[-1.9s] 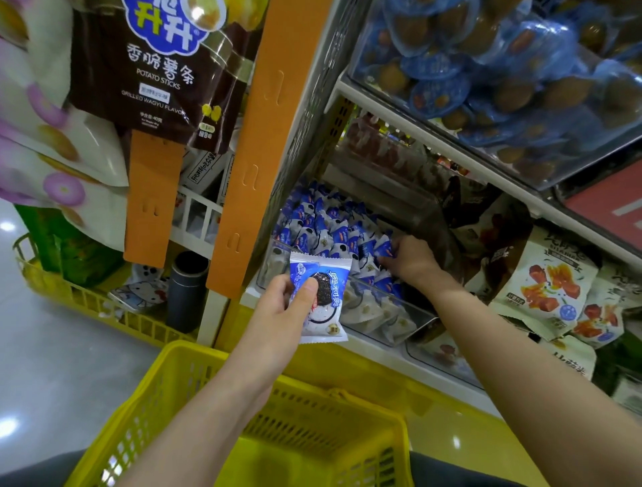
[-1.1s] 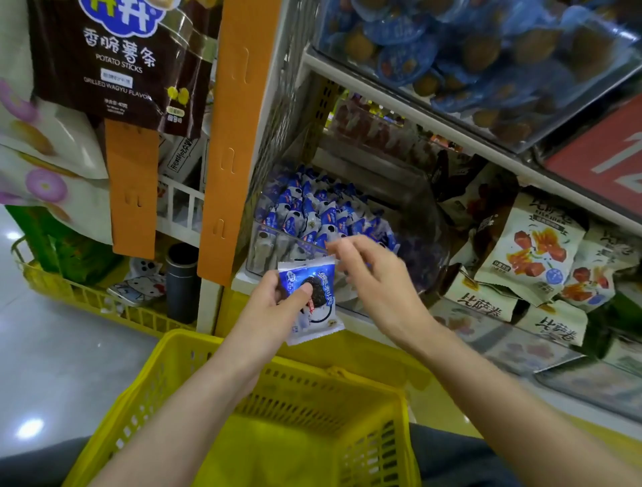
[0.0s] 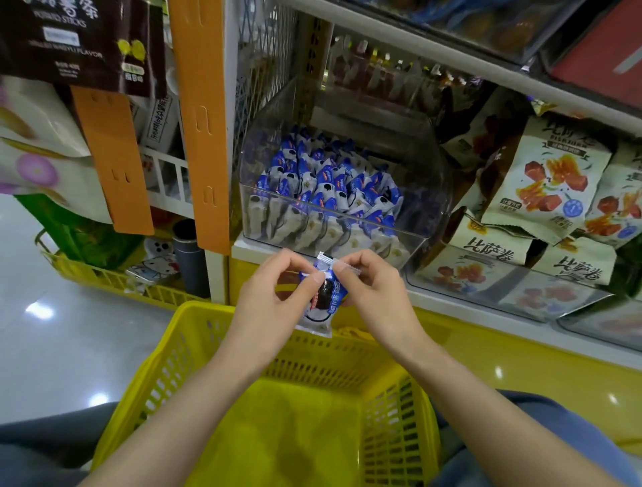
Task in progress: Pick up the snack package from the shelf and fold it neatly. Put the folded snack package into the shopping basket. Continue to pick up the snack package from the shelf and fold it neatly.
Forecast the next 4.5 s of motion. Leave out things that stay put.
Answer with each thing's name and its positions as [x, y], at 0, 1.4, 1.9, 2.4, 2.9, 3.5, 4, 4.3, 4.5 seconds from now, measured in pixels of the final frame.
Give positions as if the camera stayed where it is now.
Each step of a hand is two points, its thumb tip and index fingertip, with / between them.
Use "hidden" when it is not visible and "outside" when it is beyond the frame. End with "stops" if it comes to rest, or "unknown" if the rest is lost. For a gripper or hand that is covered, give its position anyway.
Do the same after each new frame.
blue and white cookie packet: [320, 295] [320, 430] [325, 447] [316, 447] stops
blue and white cookie packet: hidden hidden hidden hidden hidden hidden [303, 121] [311, 190] [301, 276]
left hand: [322, 271]/[320, 278] [315, 438]/[304, 420] [313, 451]/[308, 436] [331, 322]/[332, 296] [294, 217]/[299, 178] [278, 221]/[284, 200] [289, 206]/[295, 177] [285, 203]/[290, 210] [317, 267]/[320, 263]
right hand: [332, 259]/[330, 266] [414, 376]/[427, 356] [412, 379]/[424, 359] [410, 351]/[410, 336] [344, 147]/[340, 141] [281, 141]/[286, 138] [318, 92]/[313, 91] [332, 161]/[328, 158] [314, 253]/[307, 245]

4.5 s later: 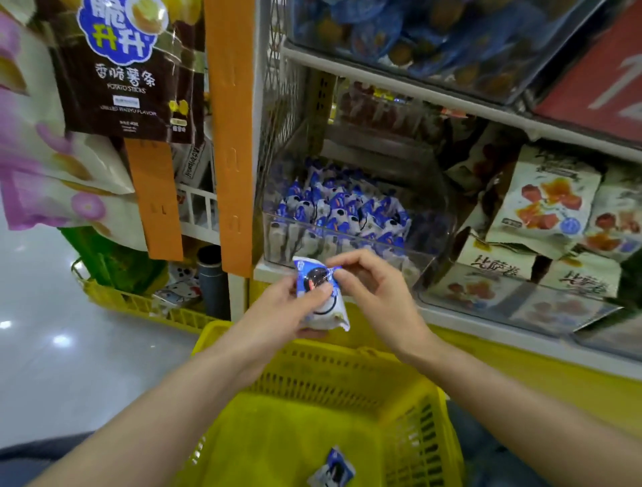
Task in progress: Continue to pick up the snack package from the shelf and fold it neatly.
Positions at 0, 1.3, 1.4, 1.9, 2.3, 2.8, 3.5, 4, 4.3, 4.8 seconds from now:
blue and white cookie packet: [321, 294] [327, 322] [337, 300] [325, 310] [335, 336] [345, 302] [334, 301] [334, 306] [328, 316] [331, 298]
left hand: [336, 285]/[337, 282] [327, 291]/[335, 299] [337, 298]/[329, 298] [306, 286]/[312, 292] [329, 298]/[334, 308] [311, 295]/[328, 315] [326, 298]/[327, 283] [329, 305]/[339, 287] [318, 295]/[311, 312] [318, 292]/[332, 289]
right hand: [332, 272]/[326, 266] [332, 292]/[334, 295] [351, 280]/[352, 282] [320, 339]/[326, 310] [332, 301]/[331, 305] [353, 283]/[352, 288] [342, 292]/[330, 291] [331, 298]/[334, 290] [319, 310]/[324, 294] [340, 287]/[334, 278]

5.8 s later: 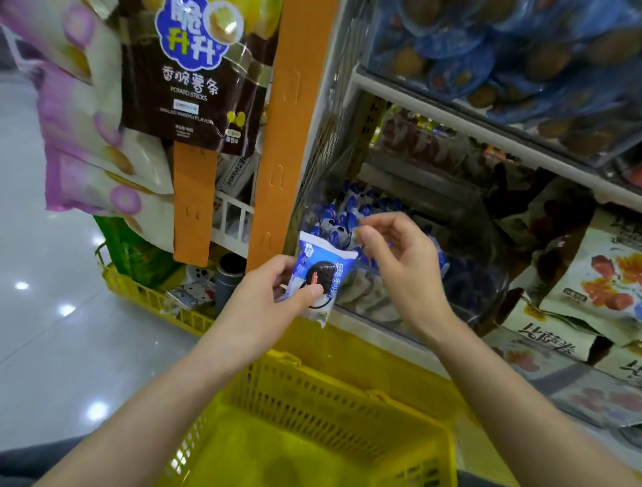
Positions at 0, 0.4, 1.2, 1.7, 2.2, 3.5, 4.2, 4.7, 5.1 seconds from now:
blue and white cookie packet: [320, 278] [290, 246] [289, 269] [324, 273] [357, 195] hidden hidden hidden hidden
blue and white cookie packet: hidden hidden [360, 214] [300, 300] [274, 269] [302, 286] [332, 383] [351, 338] [337, 376]
left hand: [321, 285]/[320, 270] [293, 247]/[290, 237] [291, 262]/[294, 259] [328, 281]/[339, 263] [287, 251]/[286, 245] [298, 258]/[310, 253] [338, 331]/[347, 350] [326, 316]/[332, 315] [343, 333]/[350, 334]
right hand: [360, 228]/[358, 226] [346, 195]/[360, 216] [375, 196]/[372, 202] [342, 260]/[338, 246] [368, 186]/[363, 203] [342, 203]/[334, 198] [341, 344]/[344, 347] [364, 349]/[361, 343] [342, 344]/[339, 338]

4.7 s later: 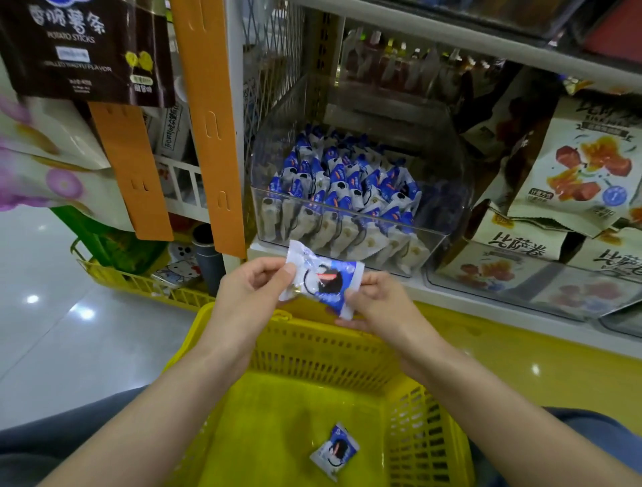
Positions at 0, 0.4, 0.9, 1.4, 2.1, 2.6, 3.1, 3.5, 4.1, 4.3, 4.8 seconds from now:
blue and white cookie packet: [323, 280] [310, 317] [312, 320] [311, 269] [323, 275] [320, 287] [308, 306] [319, 283] [306, 280] [309, 273] [262, 205]
left hand: [293, 263]/[299, 261] [311, 276]/[316, 275] [310, 276]/[314, 290] [288, 248]/[318, 272] [332, 288]/[319, 254] [307, 286]/[317, 262] [300, 275]/[293, 295] [307, 283]/[318, 269] [286, 253]/[312, 262] [286, 246]/[315, 257] [252, 200]/[259, 185]
right hand: [339, 289]/[335, 284] [311, 286]/[307, 282] [312, 288]/[315, 288] [320, 292]/[316, 287] [329, 267]/[318, 272] [317, 283]/[314, 267] [299, 300]/[302, 277] [317, 277]/[322, 262] [302, 290]/[303, 262] [306, 282]/[311, 260] [322, 148]/[316, 141]

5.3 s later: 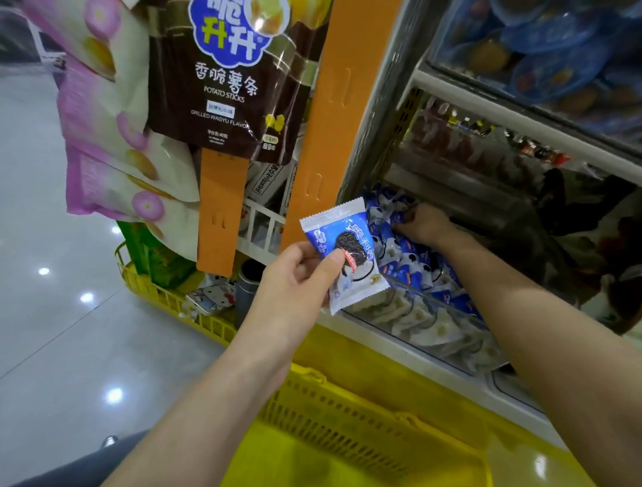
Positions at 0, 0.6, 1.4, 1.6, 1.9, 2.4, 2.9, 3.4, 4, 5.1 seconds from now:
blue and white cookie packet: [346, 255] [354, 258] [376, 287] [409, 243] [423, 195] hidden hidden hidden hidden hidden
blue and white cookie packet: hidden [426, 195] [337, 295] [332, 284] [330, 277] [340, 277] [343, 281] [379, 348] [384, 410] [398, 410]
left hand: [342, 249]/[344, 240] [347, 256]/[350, 247] [377, 287]/[371, 272] [340, 264]/[344, 262] [333, 254]/[339, 250] [342, 255]/[346, 244] [345, 257]/[347, 248] [390, 329]/[387, 313] [392, 356]/[395, 378] [397, 363]/[389, 386]
right hand: [389, 226]/[407, 234] [430, 190]/[439, 179] [379, 293]/[370, 278] [408, 240]/[402, 241] [425, 194]/[425, 203] [389, 210]/[399, 206] [402, 195]/[395, 207] [392, 318]/[388, 307] [398, 371]/[400, 374] [402, 377]/[403, 379]

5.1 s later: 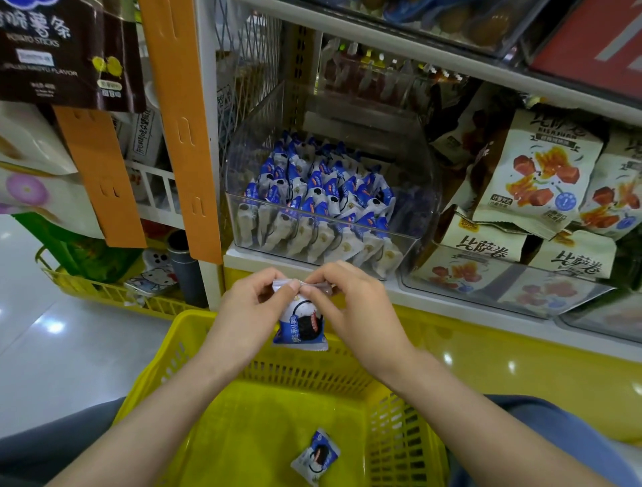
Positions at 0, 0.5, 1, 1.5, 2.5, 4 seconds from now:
blue and white cookie packet: [302, 315] [303, 287] [289, 282] [287, 295] [286, 273] [282, 274]
left hand: [297, 278]/[293, 298] [322, 296]/[311, 273] [289, 264]/[310, 267] [294, 275]/[296, 285] [275, 274]/[274, 255] [258, 241]/[272, 243]
right hand: [299, 287]/[302, 289] [322, 260]/[317, 275] [292, 278]/[298, 264] [304, 281]/[291, 263] [288, 289]/[297, 271] [309, 268]/[300, 273]

